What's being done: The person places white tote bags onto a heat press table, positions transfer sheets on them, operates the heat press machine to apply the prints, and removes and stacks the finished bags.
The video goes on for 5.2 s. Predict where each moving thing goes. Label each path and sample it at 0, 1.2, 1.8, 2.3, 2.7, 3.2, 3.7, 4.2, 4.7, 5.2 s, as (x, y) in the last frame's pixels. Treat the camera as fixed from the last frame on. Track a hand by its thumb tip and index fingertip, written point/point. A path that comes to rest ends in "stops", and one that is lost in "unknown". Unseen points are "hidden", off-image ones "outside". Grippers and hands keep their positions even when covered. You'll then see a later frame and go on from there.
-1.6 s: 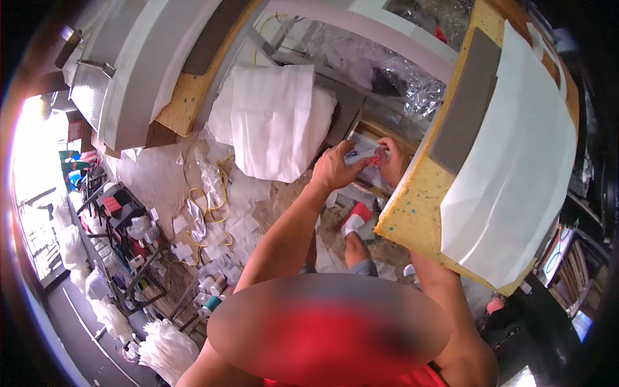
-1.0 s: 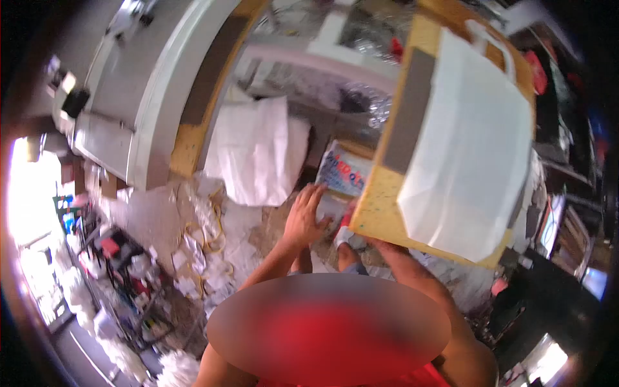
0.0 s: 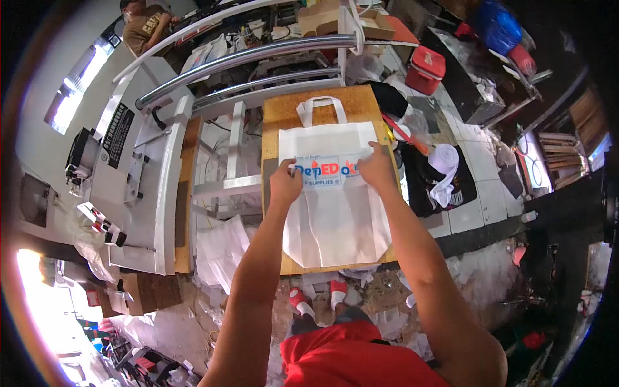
sliding heat press head: (131, 174) (131, 174) (131, 174) (131, 174) (131, 174) (131, 174) (131, 174) (131, 174) (130, 179) (168, 168)
left hand: (298, 168)/(293, 158) (304, 189)/(304, 171) (298, 189)/(298, 174) stops
right hand: (362, 158)/(374, 139) (362, 171)/(364, 151) (365, 187)/(363, 175) (365, 188)/(362, 177) (364, 188)/(362, 177) (361, 190)/(360, 178) (360, 191)/(360, 178) (362, 189)/(362, 176) (361, 189)/(360, 174) (364, 187)/(366, 170)

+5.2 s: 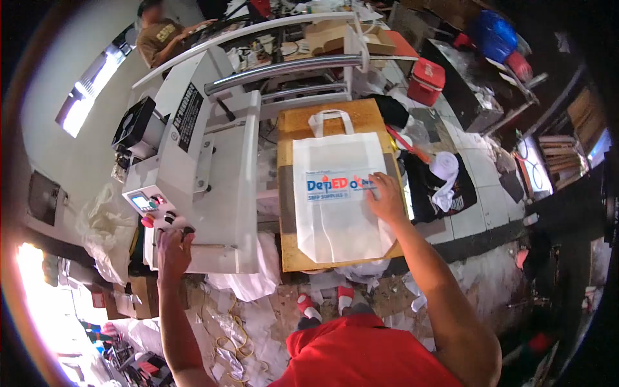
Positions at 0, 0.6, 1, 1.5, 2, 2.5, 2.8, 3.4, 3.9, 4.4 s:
sliding heat press head: (193, 169) (297, 161) (331, 166) (334, 142) (336, 138) (339, 158) stops
white tote bag with printed logo: hidden (169, 221) (169, 221) (181, 219) (180, 224) (188, 356) outside hidden hidden hidden
left hand: (190, 234)/(184, 236) (320, 235)/(311, 232) (245, 284)/(246, 276) (145, 247)/(138, 246) (150, 253)/(150, 249) (172, 381)/(163, 370) outside unknown
right hand: (371, 189)/(372, 174) (417, 190)/(421, 178) (317, 241)/(328, 230) (336, 213)/(351, 222) (339, 211)/(356, 220) (327, 207)/(347, 204) (290, 278)/(295, 270) (248, 364)/(246, 358) (251, 326)/(255, 319) (260, 265)/(268, 256)

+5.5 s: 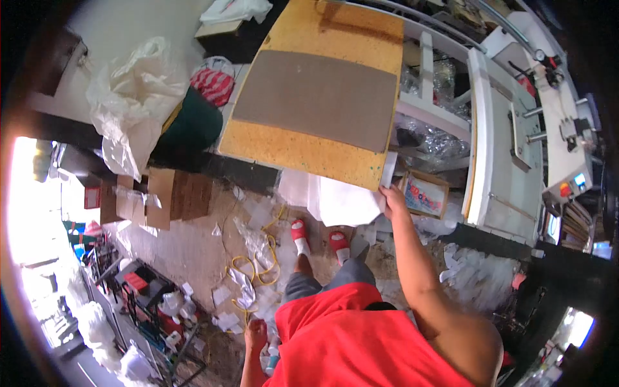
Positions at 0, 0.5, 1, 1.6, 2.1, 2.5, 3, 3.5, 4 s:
blank white tote bag: (343, 198) (298, 243) (300, 298) (320, 318) (351, 301) (459, 364) (498, 366) (492, 335) (346, 269)
left hand: (265, 318)/(263, 317) (260, 231)/(263, 224) (254, 327)/(268, 325) (288, 271)/(287, 264) (273, 257)/(273, 251) outside outside (473, 283)/(470, 251) (286, 220)/(289, 195)
right hand: (378, 185)/(375, 180) (336, 269)/(336, 273) (421, 249)/(395, 222) (379, 299)/(376, 292) (449, 303)/(440, 294) (542, 316)/(532, 317) (559, 341)/(558, 332) unknown

